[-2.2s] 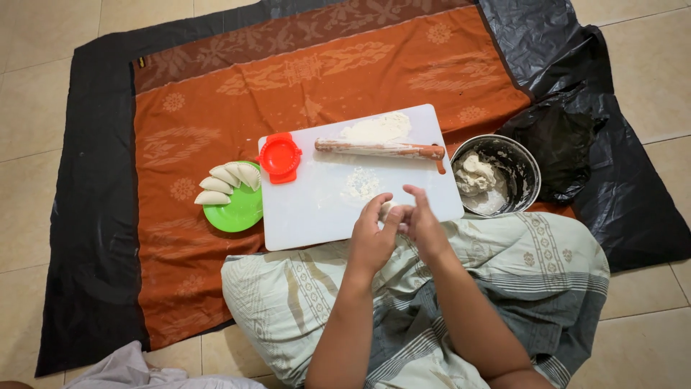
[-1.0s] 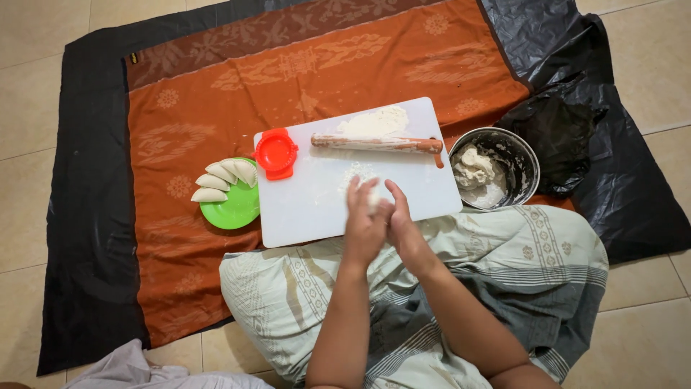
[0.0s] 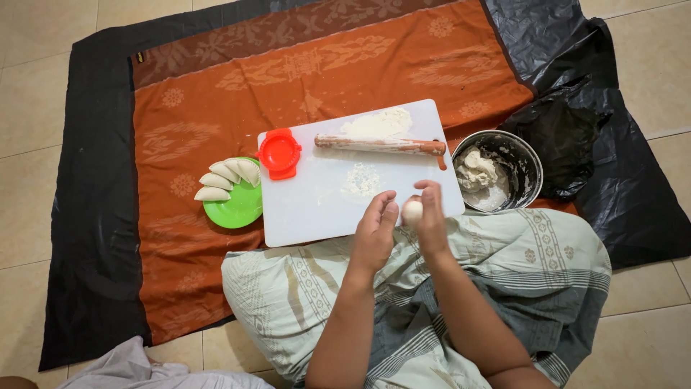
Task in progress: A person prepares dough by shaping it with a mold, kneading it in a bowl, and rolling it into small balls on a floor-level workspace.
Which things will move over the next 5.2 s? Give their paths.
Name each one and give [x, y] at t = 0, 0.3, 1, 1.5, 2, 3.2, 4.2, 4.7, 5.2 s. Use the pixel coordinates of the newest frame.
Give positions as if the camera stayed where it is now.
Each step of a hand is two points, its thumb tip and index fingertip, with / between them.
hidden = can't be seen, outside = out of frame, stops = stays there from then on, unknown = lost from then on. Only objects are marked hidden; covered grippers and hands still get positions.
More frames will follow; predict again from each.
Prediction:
small white dough ball: [411, 212] [355, 215] [428, 216] [357, 221] hidden hidden [379, 207] [406, 210] [364, 227]
left hand: [396, 203]/[397, 193] [340, 195]/[353, 208] [393, 207]/[389, 199] [338, 196]/[359, 207] [381, 201]/[401, 199] [389, 204]/[399, 195] [391, 199]/[388, 192] [399, 202]/[394, 189] [358, 202]/[372, 222]
right hand: [433, 188]/[418, 185] [393, 223]/[378, 201] [402, 204]/[420, 211] [385, 221]/[382, 201] [420, 195]/[420, 192] [416, 196]/[419, 186] [391, 211]/[373, 201] [425, 191]/[412, 185] [395, 223]/[383, 204]

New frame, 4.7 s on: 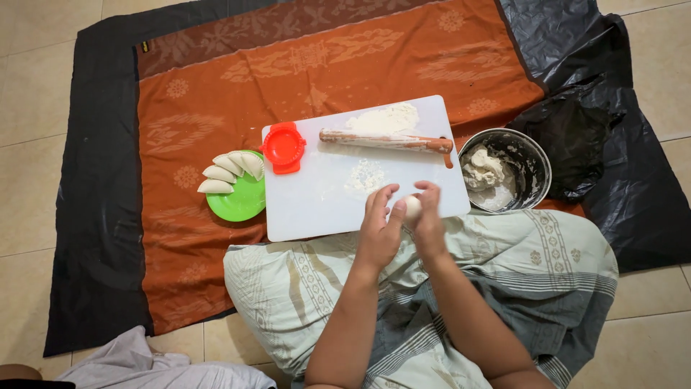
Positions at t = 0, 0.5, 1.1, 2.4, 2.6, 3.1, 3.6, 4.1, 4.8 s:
small white dough ball: [410, 207] [367, 224] [437, 213] [444, 211] [416, 204] [367, 221] [439, 214] [358, 214] [436, 216]
left hand: [403, 199]/[399, 187] [362, 199]/[375, 220] [391, 201]/[397, 196] [395, 200]/[399, 193] [400, 201]/[399, 189] [355, 193]/[374, 212] [396, 201]/[398, 198] [343, 192]/[360, 199] [407, 207]/[405, 197]
right hand: [430, 189]/[417, 183] [398, 221]/[386, 202] [409, 203]/[432, 198] [423, 197]/[438, 202] [437, 190]/[432, 175] [387, 227]/[382, 207] [419, 199]/[426, 195] [396, 228]/[382, 199] [407, 203]/[423, 216]

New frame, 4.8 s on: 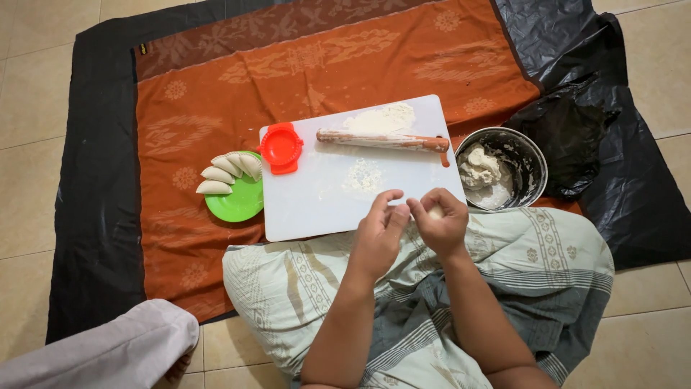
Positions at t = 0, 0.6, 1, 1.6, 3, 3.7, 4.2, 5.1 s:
small white dough ball: [435, 214] [351, 213] [366, 210] [389, 204] [375, 201] [384, 206] [391, 210] hidden
left hand: [406, 205]/[404, 195] [360, 191]/[367, 209] [392, 194]/[392, 186] [397, 200]/[395, 183] [385, 190]/[378, 177] [382, 189]/[394, 184] [385, 193]/[389, 183] [406, 197]/[413, 186]
right hand: [406, 201]/[422, 214] [409, 226]/[393, 198] [402, 213]/[388, 207] [417, 202]/[404, 185] [407, 216]/[398, 175] [426, 209]/[400, 206] [423, 199]/[407, 183] [411, 195]/[411, 206]

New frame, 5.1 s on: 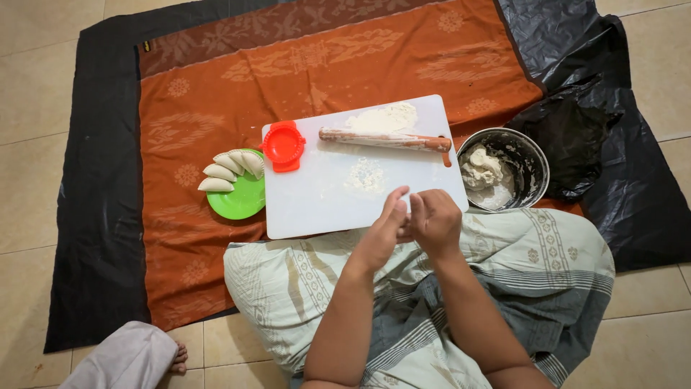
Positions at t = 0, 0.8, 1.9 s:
left hand: [408, 196]/[415, 185] [348, 186]/[356, 205] [349, 191]/[360, 203]
right hand: [413, 194]/[413, 205] [397, 212]/[384, 203] [396, 226]/[373, 200]

